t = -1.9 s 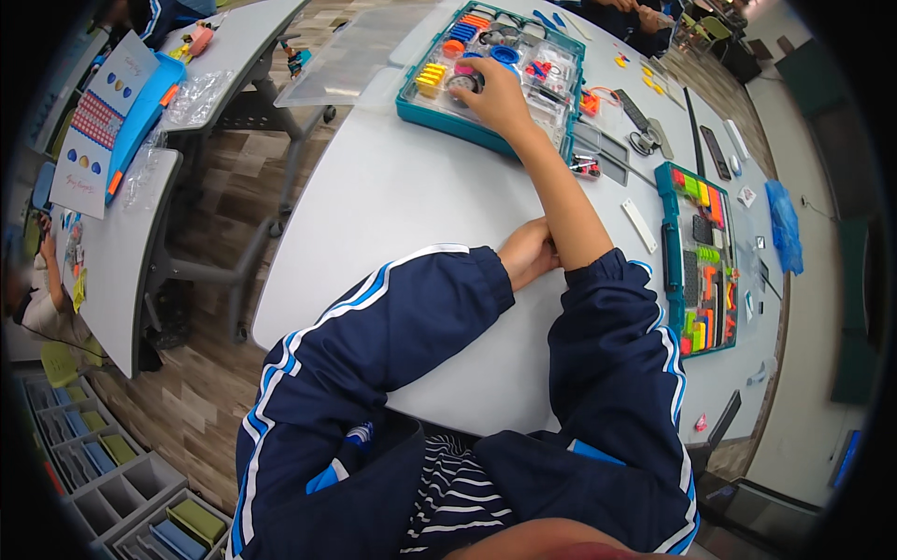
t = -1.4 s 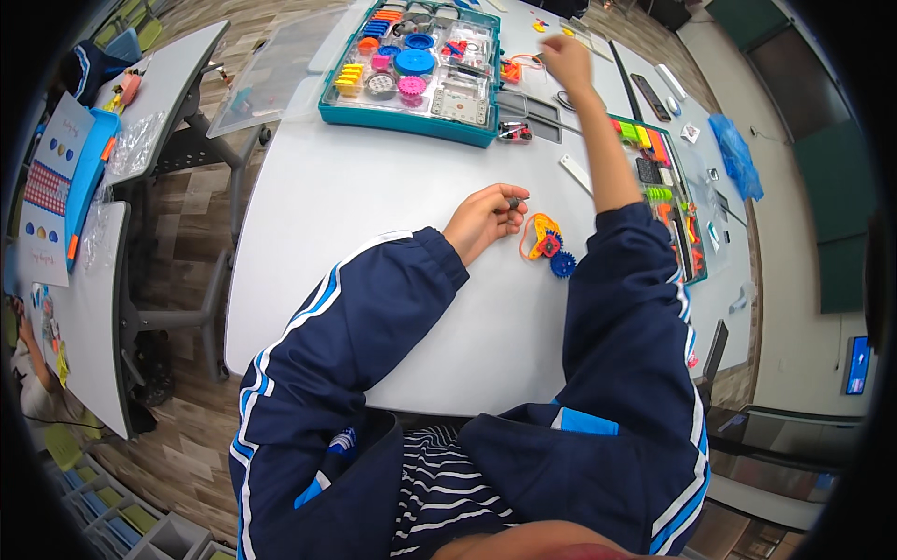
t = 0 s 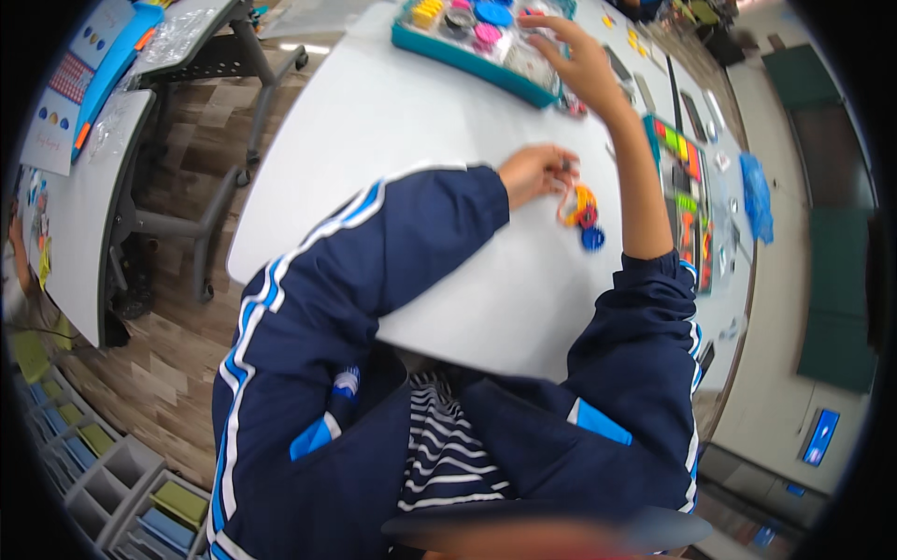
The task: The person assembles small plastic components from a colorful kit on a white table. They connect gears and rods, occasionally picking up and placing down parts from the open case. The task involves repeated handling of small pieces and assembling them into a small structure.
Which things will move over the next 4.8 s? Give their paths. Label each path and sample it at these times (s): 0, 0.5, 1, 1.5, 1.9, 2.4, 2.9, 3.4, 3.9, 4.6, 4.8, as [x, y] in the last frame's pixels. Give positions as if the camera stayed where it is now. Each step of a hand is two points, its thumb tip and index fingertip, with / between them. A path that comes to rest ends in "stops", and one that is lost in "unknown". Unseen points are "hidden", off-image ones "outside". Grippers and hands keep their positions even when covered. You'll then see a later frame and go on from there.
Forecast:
thin metal rod: hidden [574, 176] [562, 180] [564, 168] [562, 158] [568, 164] [558, 136] stops
left hand: [560, 162]/[577, 160] [568, 171]/[579, 167] [564, 165]/[566, 180] [553, 153]/[560, 155] [553, 150]/[560, 149] [559, 154]/[567, 153] [549, 134]/[558, 130] stops
right hand: [533, 41]/[523, 24] [571, 189]/[578, 170] [558, 190]/[564, 175] [586, 186]/[590, 176] [579, 102]/[582, 92] [581, 102]/[583, 90] [559, 177]/[568, 168] [576, 95]/[579, 88] [570, 99]/[572, 95] [551, 151]/[553, 132] [554, 150]/[556, 135]

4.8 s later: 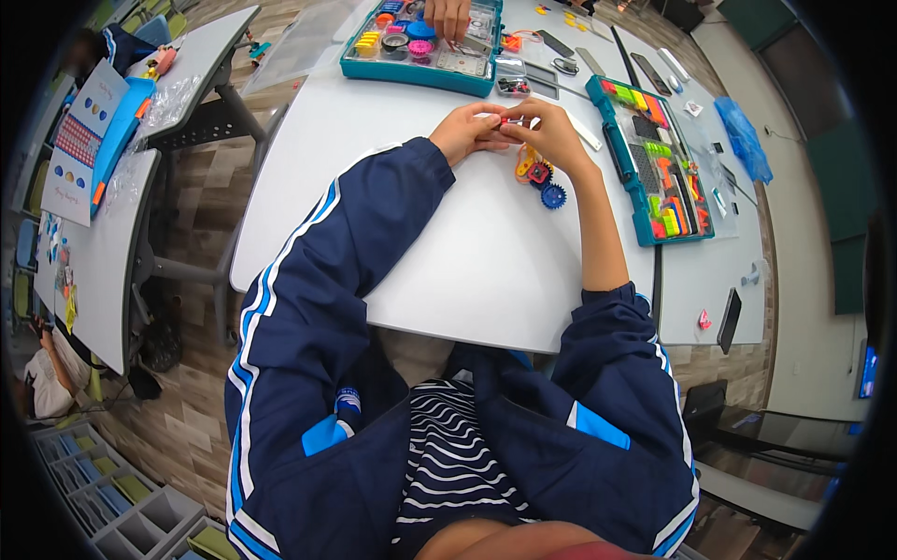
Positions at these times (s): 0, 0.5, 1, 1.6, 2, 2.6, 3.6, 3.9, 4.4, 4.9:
thin metal rod: [507, 120] [506, 122] [508, 114] hidden hidden hidden [478, 132] [491, 121] [549, 110] [540, 111]
small red connector: [503, 122] [504, 122] [502, 115] hidden hidden hidden hidden [487, 125] [489, 101] hidden
left hand: [498, 114]/[509, 115] [503, 120]/[506, 116] [497, 110]/[505, 107] [491, 111]/[496, 106] [488, 122]/[492, 116] [479, 124]/[485, 126] [476, 123]/[482, 125] [482, 125]/[487, 129] [492, 107]/[490, 97] [508, 80]/[514, 71]
right hand: [505, 130]/[505, 117] [503, 131]/[507, 123] [511, 113]/[510, 112] [493, 129]/[490, 126] [496, 119]/[489, 124] [486, 121]/[483, 136] [484, 120]/[483, 120] [499, 112]/[495, 112] [562, 104]/[561, 106] [551, 104]/[551, 106]

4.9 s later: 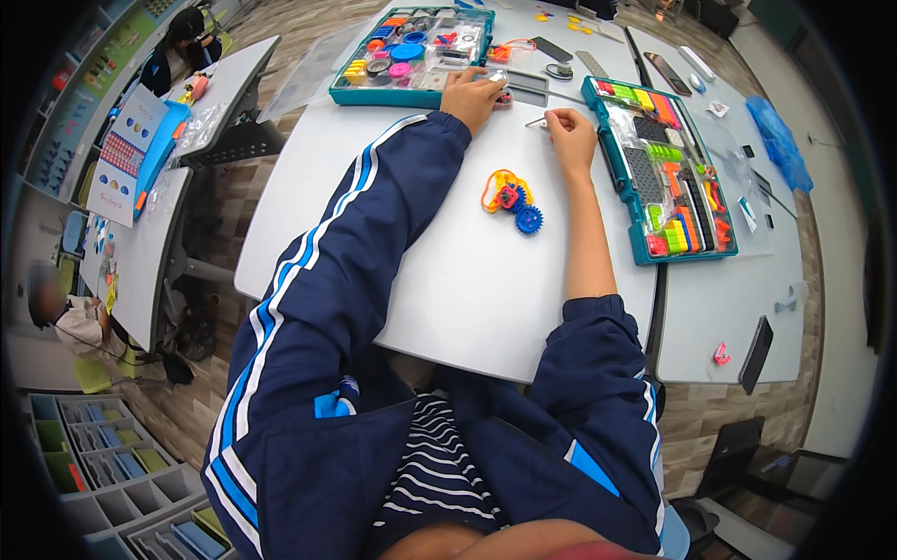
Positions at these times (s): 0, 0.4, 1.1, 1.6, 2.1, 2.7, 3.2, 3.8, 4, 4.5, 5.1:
thin metal rod: [537, 122] [537, 121] [541, 117] [538, 109] [538, 106] [528, 102] [510, 92] [505, 94] [506, 91] [505, 91] [518, 104]
left hand: [499, 93]/[504, 83] [490, 100]/[500, 83] [487, 109]/[498, 83] [461, 94]/[448, 62] [463, 95]/[454, 69] [472, 138]/[467, 104] [478, 138]/[470, 103] [480, 142]/[472, 108] [478, 133]/[473, 103] [494, 118]/[487, 96] [490, 120]/[496, 102]
right hand: [546, 114]/[549, 115] [547, 113]/[549, 114] [554, 106]/[553, 108] [557, 100]/[550, 98] [558, 99]/[550, 96] [536, 98]/[534, 93] [521, 93]/[515, 87] [522, 100]/[515, 95] [519, 96]/[509, 91] [513, 97]/[508, 92] [527, 104]/[522, 105]

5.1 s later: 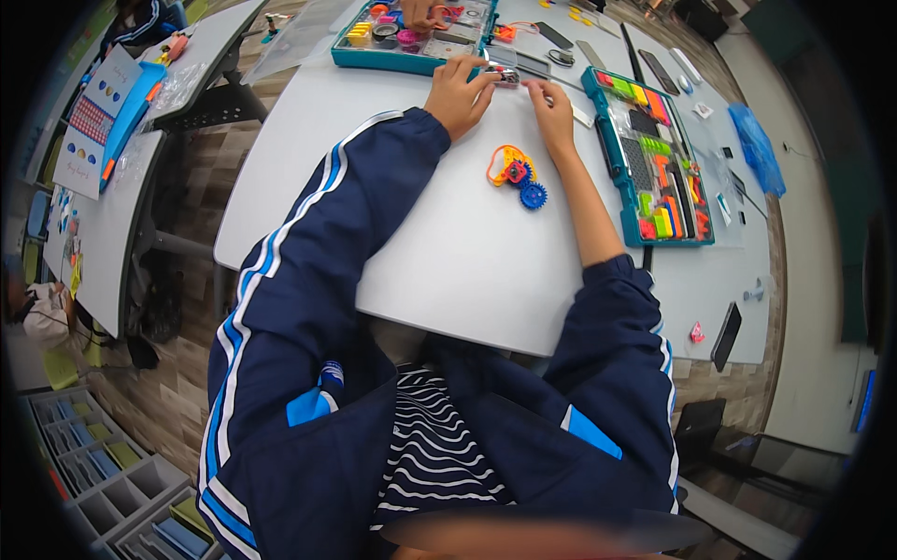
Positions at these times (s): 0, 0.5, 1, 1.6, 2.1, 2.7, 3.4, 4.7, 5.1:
blue and red gear assembly: [526, 185] [525, 184] [519, 178] [514, 178] [500, 174] [495, 172] [491, 171] stops
yellow curved beam: [521, 158] [520, 155] [531, 155] [524, 153] [534, 160] [569, 155] [693, 194] [714, 221] [713, 226]
left hand: [495, 96]/[502, 79] [507, 180]/[526, 151] [502, 174]/[520, 157] [525, 166]/[523, 145] [517, 163]/[517, 150] [504, 158]/[507, 141] [496, 155]/[500, 144] [491, 144]/[495, 143] [487, 144]/[492, 141]
right hand: [530, 84]/[524, 85] [540, 162]/[533, 151] [536, 169]/[525, 162] [525, 165]/[517, 162] [536, 164]/[528, 170] [569, 159]/[554, 146] [693, 202]/[697, 202] [719, 227]/[719, 221] [714, 229]/[716, 222]

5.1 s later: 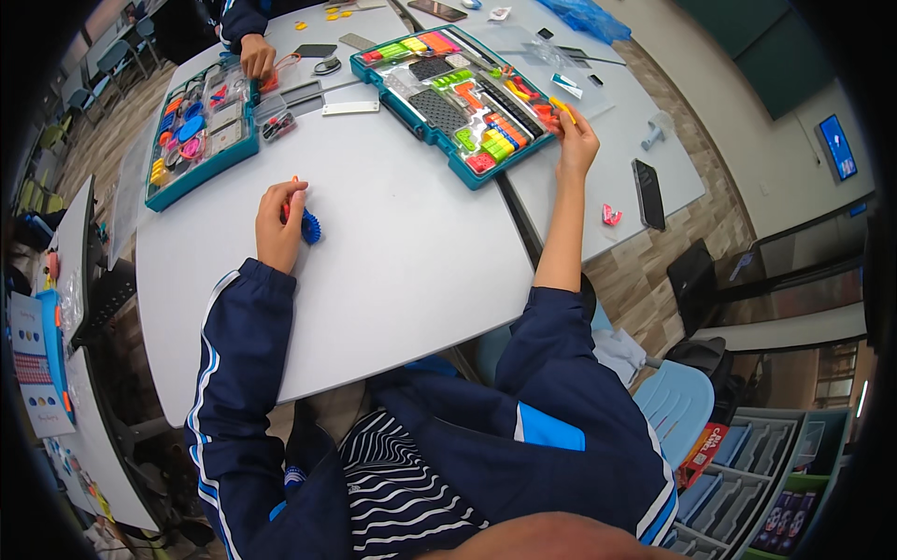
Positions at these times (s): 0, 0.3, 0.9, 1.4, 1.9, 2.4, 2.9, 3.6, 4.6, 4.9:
blue and red gear assembly: [304, 221] [299, 226] [280, 238] [270, 246] [278, 245] [308, 224] [330, 208] [328, 210] [308, 221] [307, 222]
yellow curved beam: [562, 108] [544, 72] [546, 76] [544, 81] [539, 79] [539, 88] [467, 96] [378, 160] [374, 157] [368, 165]
left hand: [297, 194]/[302, 188] [295, 196]/[300, 191] [276, 203]/[284, 199] [268, 210]/[275, 207] [277, 204]/[280, 203] [305, 190]/[302, 191] [320, 181]/[316, 185] [318, 180]/[317, 182] [306, 183]/[309, 190] [304, 183]/[308, 190]
right hand: [565, 110]/[565, 102] [549, 79]/[549, 83] [546, 87]/[547, 85] [543, 97]/[544, 93] [547, 96]/[550, 90] [560, 92]/[561, 89] [508, 99]/[510, 93] [418, 151]/[418, 145] [396, 159]/[396, 153] [387, 166]/[386, 159]

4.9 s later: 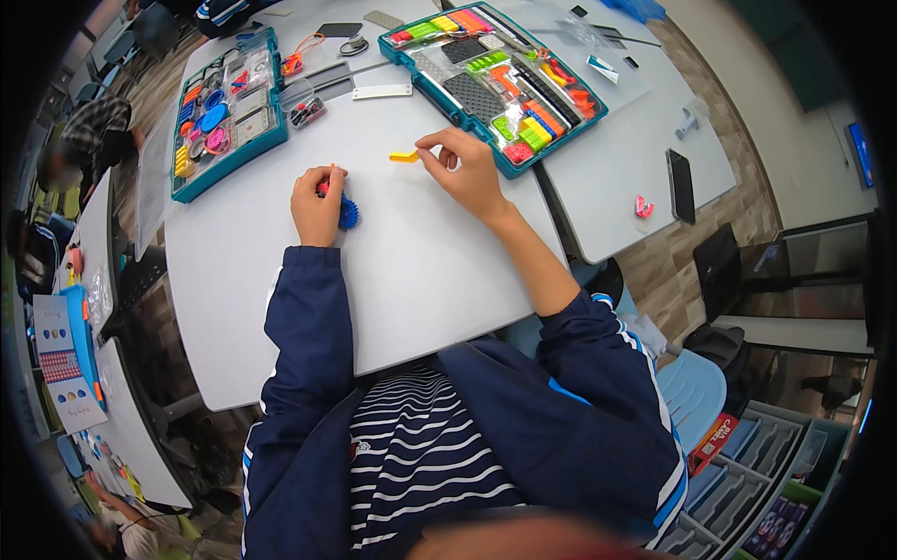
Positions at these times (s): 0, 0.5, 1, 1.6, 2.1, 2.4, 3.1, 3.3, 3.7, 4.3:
blue and red gear assembly: [341, 206] [341, 205] [336, 193] [332, 183] [331, 181] [344, 188] [357, 181] [362, 176] [355, 181] [360, 197]
yellow curved beam: [405, 157] [405, 166] [512, 90] [555, 73] stops
left hand: [337, 169]/[341, 175] [338, 167]/[341, 174] [343, 164]/[327, 163] [352, 169]/[338, 161] [347, 169]/[337, 161] [301, 168]/[305, 158] [345, 180]/[339, 165] [348, 182]/[344, 163] [336, 182]/[338, 173] [322, 175]/[335, 174]
right hand: [423, 154]/[422, 147] [418, 162]/[418, 157] [512, 92]/[512, 86] [562, 66]/[562, 63] [561, 64]/[561, 63] [568, 56]/[569, 52] [346, 188]/[346, 156] [348, 185]/[347, 150] [346, 207]/[339, 170] [350, 213]/[336, 181]

